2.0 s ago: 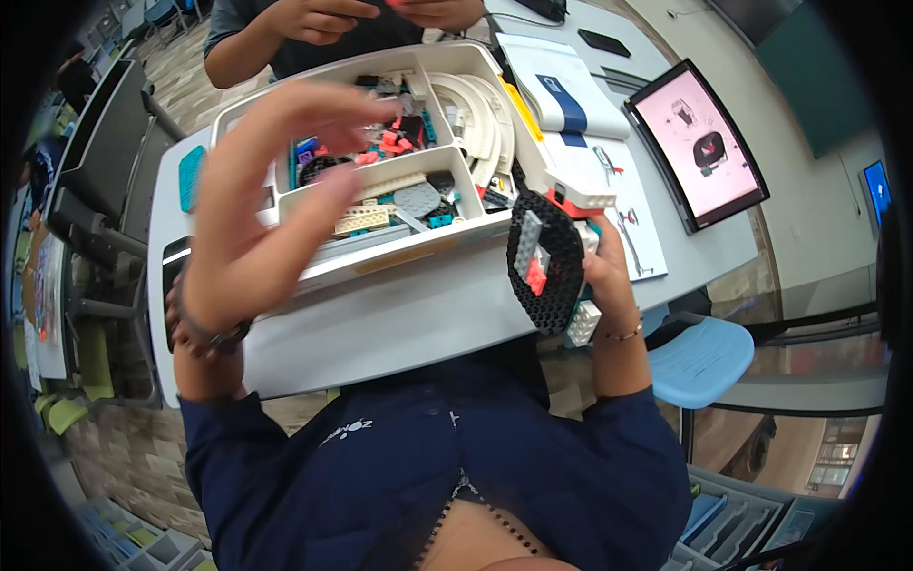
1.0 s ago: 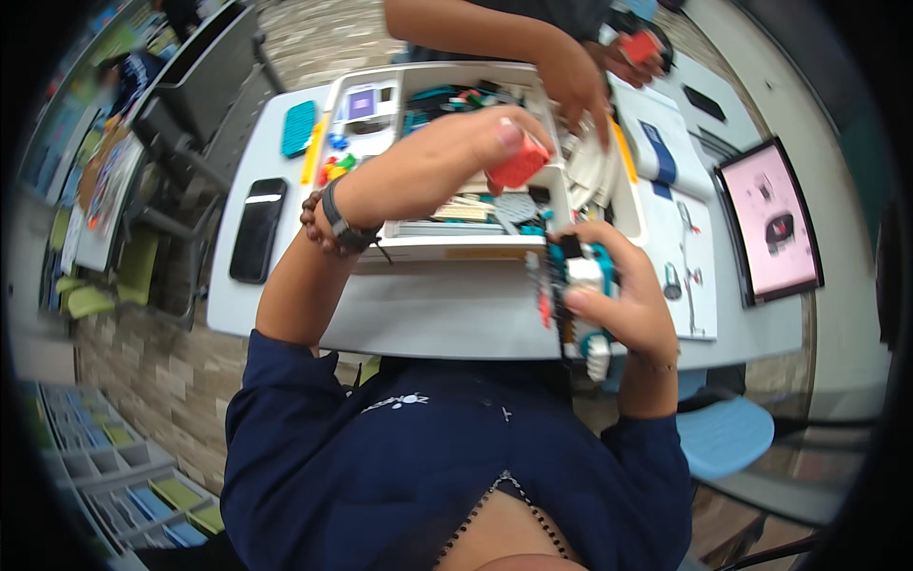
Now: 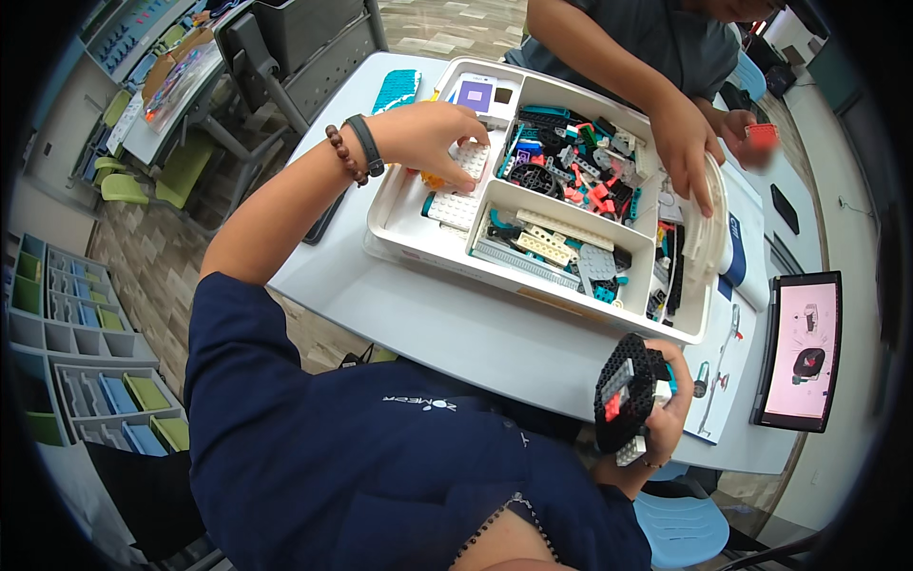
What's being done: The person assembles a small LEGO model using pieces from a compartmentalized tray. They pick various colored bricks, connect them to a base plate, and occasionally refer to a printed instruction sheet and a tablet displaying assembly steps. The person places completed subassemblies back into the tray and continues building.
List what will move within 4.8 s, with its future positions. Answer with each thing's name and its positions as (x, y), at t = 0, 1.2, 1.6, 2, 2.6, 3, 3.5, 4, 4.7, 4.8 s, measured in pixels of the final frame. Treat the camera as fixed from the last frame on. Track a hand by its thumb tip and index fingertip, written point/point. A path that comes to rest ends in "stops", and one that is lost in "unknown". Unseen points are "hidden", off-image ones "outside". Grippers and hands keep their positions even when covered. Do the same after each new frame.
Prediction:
LEGO model with black rounded plate and teal base: (629, 394) (643, 367) (661, 346) (651, 356) (651, 405) (640, 391) (632, 389) (615, 386) (624, 391) (625, 391)
long gray LEGO plate: (616, 380) (641, 346) (663, 320) (674, 319) (662, 329) (654, 335) hidden hidden hidden hidden
coral LEGO brick: (612, 407) (631, 376) (650, 348) (632, 348) (637, 377) (640, 393) hidden hidden (594, 214) (580, 201)
left hand: (466, 186)/(478, 145) (465, 169)/(473, 145) (613, 300)/(651, 251) (669, 340)/(661, 314) (658, 385)/(653, 367) (652, 356)/(666, 335) (605, 407)/(620, 395) (595, 389)/(604, 388) (616, 214)/(616, 232) (606, 192)/(607, 216)
right hand: (645, 402)/(644, 344) (672, 369)/(658, 316) (693, 347)/(675, 289) (678, 350)/(679, 297) (633, 413)/(677, 348) (665, 415)/(656, 342) (642, 394)/(648, 338) (631, 382)/(630, 340) (665, 393)/(642, 342) (667, 394)/(644, 343)

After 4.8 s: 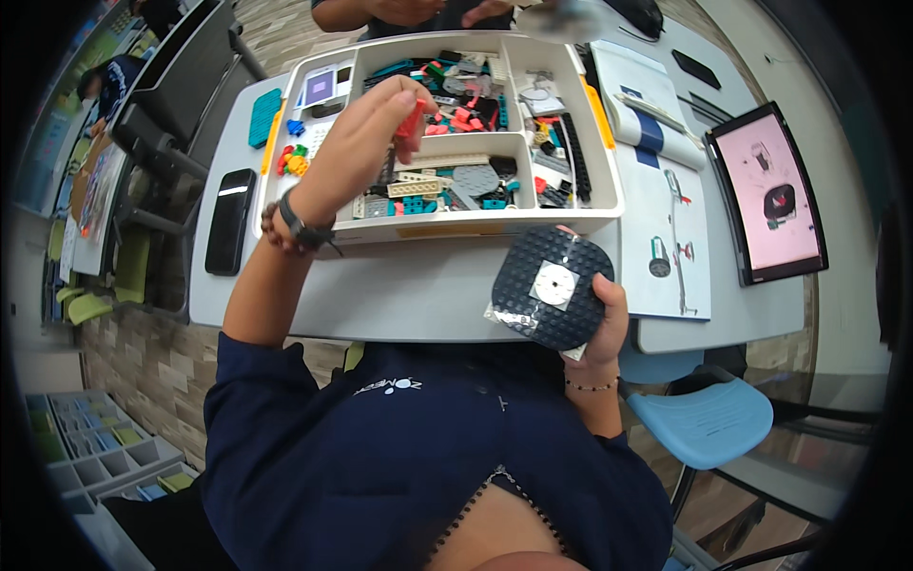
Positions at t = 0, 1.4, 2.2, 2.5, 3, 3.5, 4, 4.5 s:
LEGO model with black rounded plate and teal base: (552, 287) (504, 279) (494, 277) (496, 282) (501, 289) (513, 287) (544, 268) (553, 183)
coral LEGO brick: (409, 123) (386, 203) stops
left hand: (416, 101)/(438, 122) (458, 283)/(492, 251) (456, 283)/(453, 257) (457, 288)/(457, 261) (485, 302)/(465, 269) (490, 294)/(481, 270) (498, 280)/(519, 235) (508, 189)/(516, 160)
right hand: (600, 274)/(556, 232) (524, 258)/(508, 224) (492, 270)/(517, 223) (495, 270)/(512, 233) (496, 286)/(518, 242) (505, 286)/(529, 240) (568, 253)/(557, 208) (568, 160)/(566, 127)

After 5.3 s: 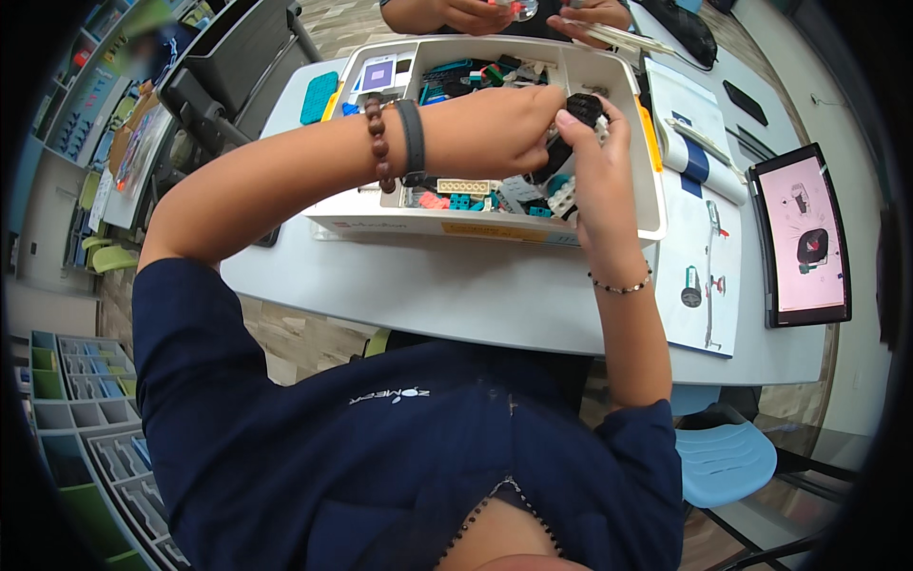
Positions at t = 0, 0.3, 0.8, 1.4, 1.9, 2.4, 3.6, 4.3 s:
LEGO model with black rounded plate and teal base: (566, 144) (571, 134) (562, 148) (570, 108) (590, 100) (590, 108) (301, 81) (301, 81)
left hand: (540, 141)/(553, 115) (541, 135)/(545, 113) (531, 145)/(523, 124) (519, 66)/(522, 56) (519, 53)/(521, 60) (492, 60)/(491, 83) (368, 163)/(375, 154) (377, 179)/(382, 181)
right hand: (560, 115)/(585, 102) (553, 108)/(581, 95) (549, 114)/(568, 99) (588, 56)/(568, 57) (633, 54)/(600, 53) (634, 63)/(600, 59) (638, 92)/(628, 78) (755, 203)/(755, 196)

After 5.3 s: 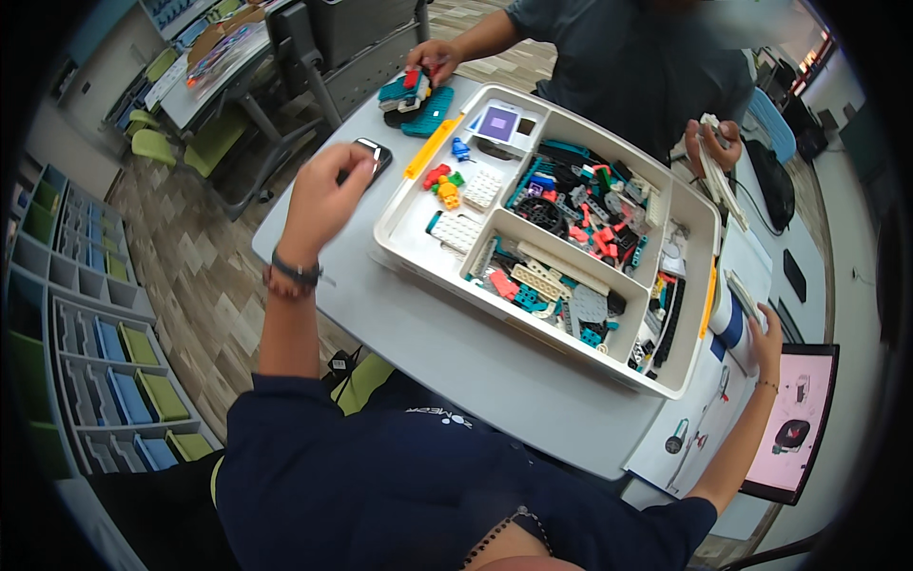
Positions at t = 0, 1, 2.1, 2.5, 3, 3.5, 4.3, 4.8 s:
LEGO model with black rounded plate and teal base: (408, 94) (435, 108) (647, 361) (671, 374) (690, 380) (636, 394) (604, 385) (606, 405)
red LEGO brick: (412, 79) (406, 107) (593, 380) (569, 254) (523, 299) stops
small white LEGO brick: hidden hidden hidden hidden hidden hidden (571, 391) (566, 420)
left hand: (370, 166)/(370, 162) (439, 152)/(434, 82) (580, 404)/(590, 372) (562, 284)/(552, 265) (577, 248)/(595, 214) (589, 423)/(676, 370) (543, 435)/(590, 376) (556, 457)/(574, 410)
right hand: (754, 321)/(761, 306) (644, 403)/(677, 335) (586, 408)/(633, 338) (678, 440)/(712, 346) (726, 428)/(717, 336) (696, 412)/(634, 331) (537, 403)/(674, 340) (544, 423)/(664, 360)

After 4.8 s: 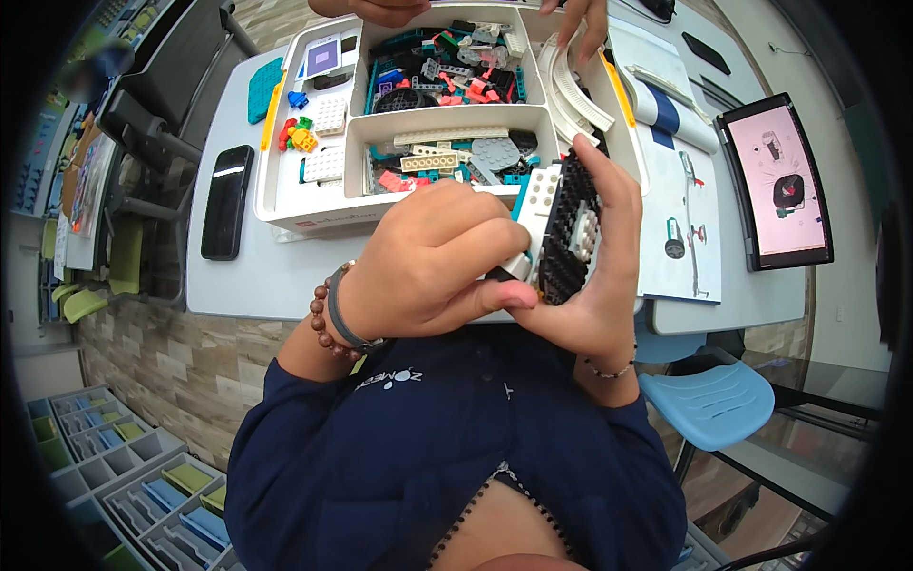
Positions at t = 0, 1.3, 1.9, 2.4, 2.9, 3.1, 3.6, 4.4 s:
LEGO model with black rounded plate and teal base: (553, 227) (500, 275) (509, 251) (509, 251) (509, 251) (509, 251) (515, 258) (503, 259)
small white LEGO brick: (516, 266) (442, 132) (529, 132) (505, 108) (530, 97) (466, 144) stops
small black LEGO piece: hidden (415, 124) (453, 112) (482, 103) hidden hidden hidden hidden
left hand: (530, 311)/(517, 249) (393, 86)/(445, 123) (510, 101)/(504, 94) (488, 114)/(458, 88) (441, 101)/(431, 105) (428, 99)/(439, 83) (446, 135)/(459, 104) (495, 311)/(524, 246)
right hand: (500, 285)/(583, 143) (510, 319)/(472, 248) (512, 169)/(520, 111) (506, 127)/(496, 97) (543, 101)/(528, 91) (536, 124)/(522, 93) (532, 313)/(551, 233) (506, 308)/(531, 272)

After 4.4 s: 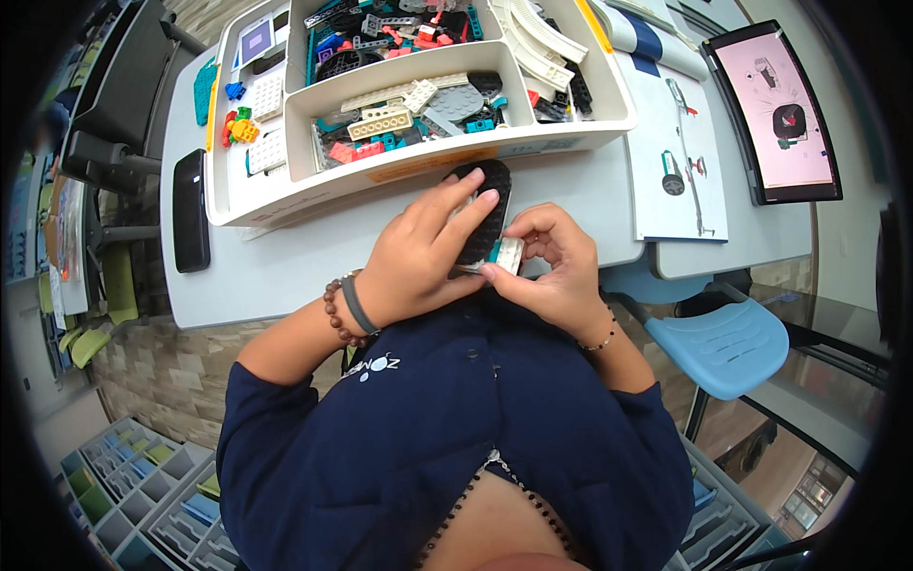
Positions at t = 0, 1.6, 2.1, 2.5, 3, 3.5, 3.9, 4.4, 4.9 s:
LEGO model with black rounded plate and teal base: (478, 217) (465, 227) (459, 224) (459, 224) (459, 224) (459, 224) (456, 224) (490, 246) (482, 218)
small white LEGO brick: (509, 256) (613, 171) (500, 48) (464, 31) (486, 45) (482, 117) stops
small black LEGO piece: hidden (628, 192) (491, 64) (435, 34) (400, 69) (374, 131) hidden hidden hidden
left hand: (480, 275)/(499, 200) (450, 273)/(488, 256) (482, 121)/(454, 70) (440, 62)/(423, 29) (396, 93)/(382, 59) (358, 141)/(351, 114) (426, 248)/(404, 231) (477, 255)/(468, 203) (502, 269)/(488, 145)
right hand: (490, 271)/(512, 228) (653, 188)/(613, 158) (509, 57)/(475, 11) (453, 52)/outside (467, 70)/(458, 5) (514, 244)/(505, 197) (473, 235)/(484, 188) (516, 216)/(531, 197) (464, 213)/(544, 172)

